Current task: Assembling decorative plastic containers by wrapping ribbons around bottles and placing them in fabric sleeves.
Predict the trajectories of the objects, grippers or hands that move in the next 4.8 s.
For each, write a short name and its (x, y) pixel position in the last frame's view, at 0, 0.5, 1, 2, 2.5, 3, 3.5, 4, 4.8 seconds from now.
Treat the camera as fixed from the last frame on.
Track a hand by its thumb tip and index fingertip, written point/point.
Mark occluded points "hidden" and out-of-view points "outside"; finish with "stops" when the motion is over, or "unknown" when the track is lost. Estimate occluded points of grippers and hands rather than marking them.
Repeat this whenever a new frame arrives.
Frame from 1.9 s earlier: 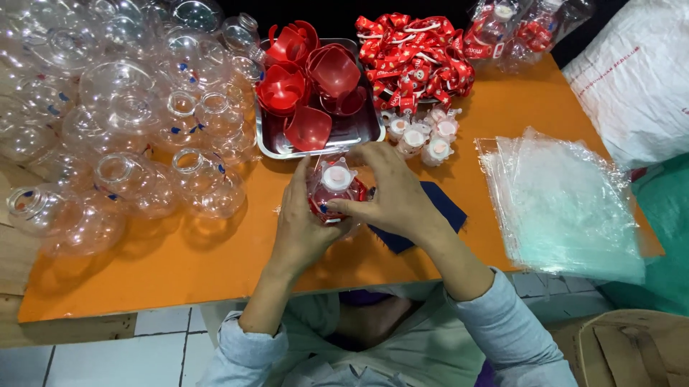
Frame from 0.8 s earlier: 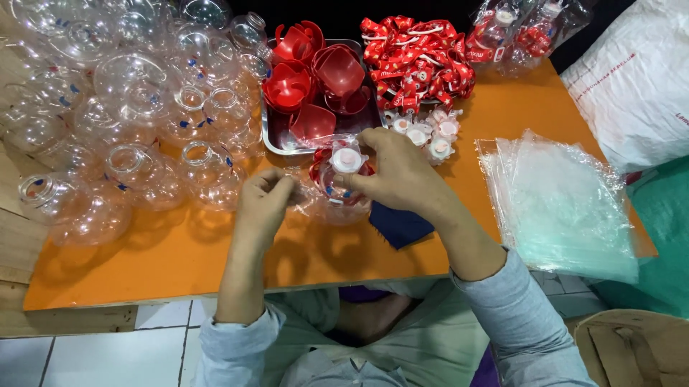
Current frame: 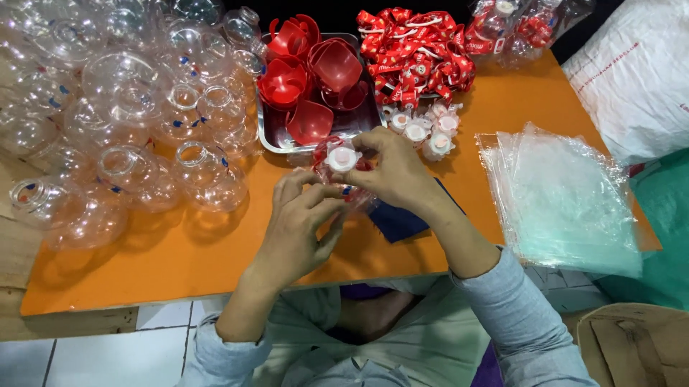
bagged bottle with white cap and red ribbon: (341, 174) (348, 182) (354, 185) (347, 192) (343, 191) (350, 195) (352, 194) (367, 182) (388, 176)
left hand: (342, 217)/(344, 212) (328, 215)/(321, 202) (359, 192)/(352, 160) (323, 182)/(328, 161) (300, 161)/(316, 150) (340, 200)/(333, 179) (339, 181)/(338, 172) (296, 151)/(287, 126) (290, 191)/(302, 196)
right hand: (333, 179)/(348, 151) (364, 184)/(371, 155) (385, 177)/(387, 182) (343, 204)/(337, 172) (345, 206)/(347, 168) (366, 179)/(366, 153) (361, 192)/(367, 154) (395, 162)/(394, 141) (449, 140)/(442, 145)

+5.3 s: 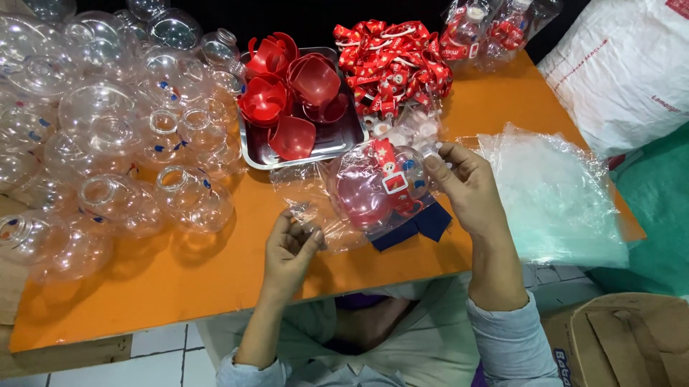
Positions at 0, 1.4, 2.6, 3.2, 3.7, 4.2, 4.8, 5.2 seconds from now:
bagged bottle with white cap and red ribbon: (372, 186) (342, 205) (323, 210) (324, 213) (328, 215) (330, 207) stops
left hand: (319, 235)/(303, 209) (357, 242)/(331, 168) (291, 188)/(295, 185) (311, 210)/(294, 175) (308, 195)/(309, 178) (290, 183)/(299, 178) (289, 184)/(292, 178) (299, 187)/(298, 157)
right hand: (427, 155)/(419, 156) (374, 191)/(353, 155) (320, 206)/(319, 183) (326, 208)/(323, 185) (354, 202)/(350, 142) (367, 174)/(366, 163) (376, 177)/(370, 163) (385, 165)/(387, 142)

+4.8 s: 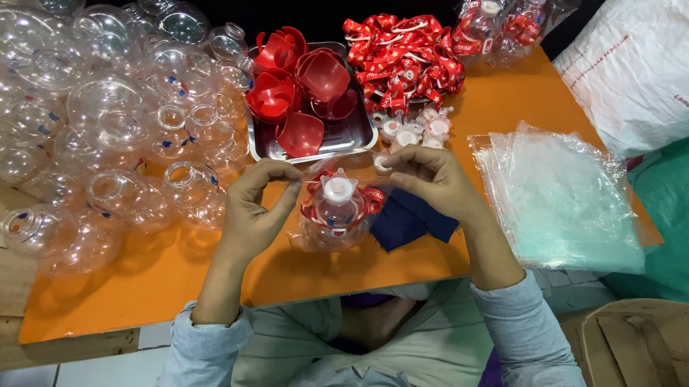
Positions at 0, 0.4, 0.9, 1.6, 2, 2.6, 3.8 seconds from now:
bagged bottle with white cap and red ribbon: (336, 210) (340, 210) (342, 206) (342, 209) (341, 212) (342, 212) (363, 205)
left hand: (296, 184)/(300, 177) (307, 187)/(306, 156) (298, 172)/(305, 163) (293, 183)/(311, 195) (308, 208)/(308, 210) (311, 200)/(312, 196) (347, 244)/(334, 215)
right hand: (385, 177)/(379, 163) (395, 165)/(398, 141) (393, 176)/(390, 172) (397, 177)/(386, 176) (402, 182)/(391, 180) (386, 186)/(387, 162) (337, 222)/(378, 190)

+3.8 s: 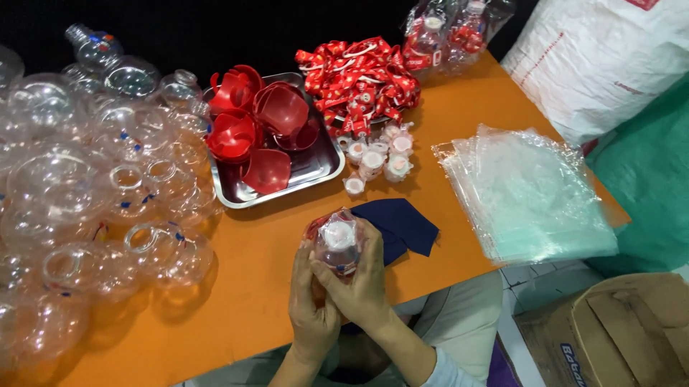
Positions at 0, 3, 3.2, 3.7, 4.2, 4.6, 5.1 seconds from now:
bagged bottle with white cap and red ribbon: (337, 242) (455, 68) stops
left hand: (329, 280)/(311, 253) (294, 310)/(293, 292) (312, 289)/(316, 284) (320, 290)/(322, 283) (329, 282)/(324, 270) stops
right hand: (315, 261)/(351, 221) (444, 64)/(501, 38) (474, 58)/(521, 42) (393, 230)/(394, 216) (351, 259)/(352, 254) stops

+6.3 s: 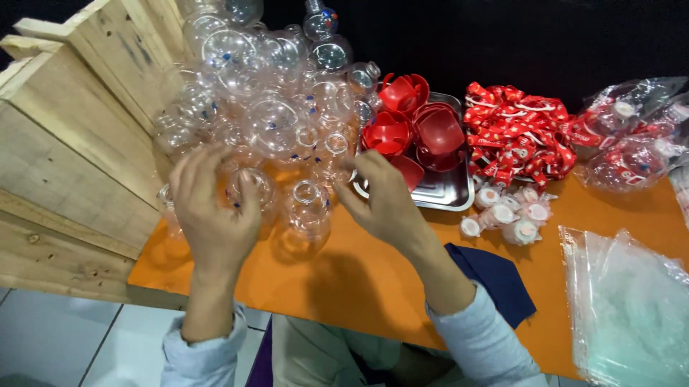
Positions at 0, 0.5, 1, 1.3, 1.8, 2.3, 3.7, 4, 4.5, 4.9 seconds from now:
dark blue cloth: (495, 282) (495, 282) (495, 282) (495, 282) (495, 282) (495, 282) (474, 279) (470, 277) (481, 284) (477, 285)
clear round plastic bottle: (229, 56) (229, 56) (231, 53) (230, 50) (289, 38) (423, 211) (431, 243) stops
left hand: (245, 171)/(233, 151) (224, 81)/(180, 58) (217, 51)/(188, 45) (223, 53)/(192, 44) (297, 103)/(257, 44) (421, 247)/(391, 191) (426, 309)/(428, 297) (432, 307)/(435, 294) (452, 317)/(453, 308) (459, 285)/(469, 283)
right hand: (335, 186)/(339, 168) (262, 88)/(284, 54) (247, 35)/(263, 31) (241, 31)/(258, 30) (333, 61)/(345, 52) (419, 255)/(449, 204) (494, 264)/(487, 257) (510, 267)/(520, 258) (503, 282)/(512, 291) (494, 329)/(506, 296)

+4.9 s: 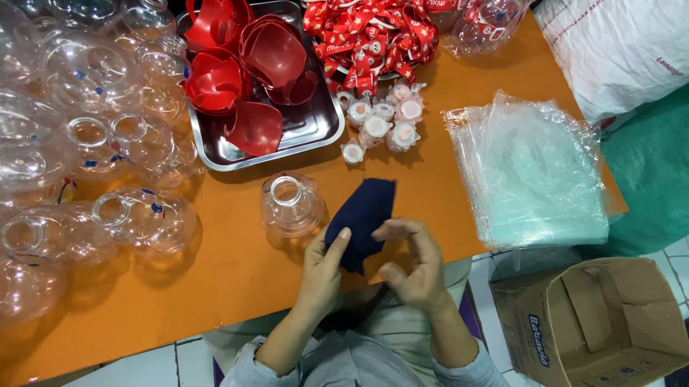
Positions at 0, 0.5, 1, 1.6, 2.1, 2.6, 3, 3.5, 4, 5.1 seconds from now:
dark blue cloth: (361, 223) (389, 243) (388, 234) (380, 221) (414, 254) (410, 213) (395, 218) (391, 225) (382, 223) (380, 210)
left hand: (345, 230)/(356, 222) (369, 265)/(359, 212) (360, 243)/(369, 216) (358, 243)/(365, 215) (374, 241)/(363, 188) (384, 218)/(380, 214) (359, 274)/(365, 258) (348, 231)/(346, 221) (391, 263)/(384, 232) (320, 225)/(282, 184)
right hand: (377, 269)/(387, 224) (408, 215)/(396, 223) (429, 206)/(404, 199) (402, 242)/(411, 198) (407, 224)/(390, 203) (435, 205)/(431, 188) (449, 227)/(444, 221) (431, 209)/(428, 211) (402, 249)/(392, 224) (414, 213)/(395, 186)

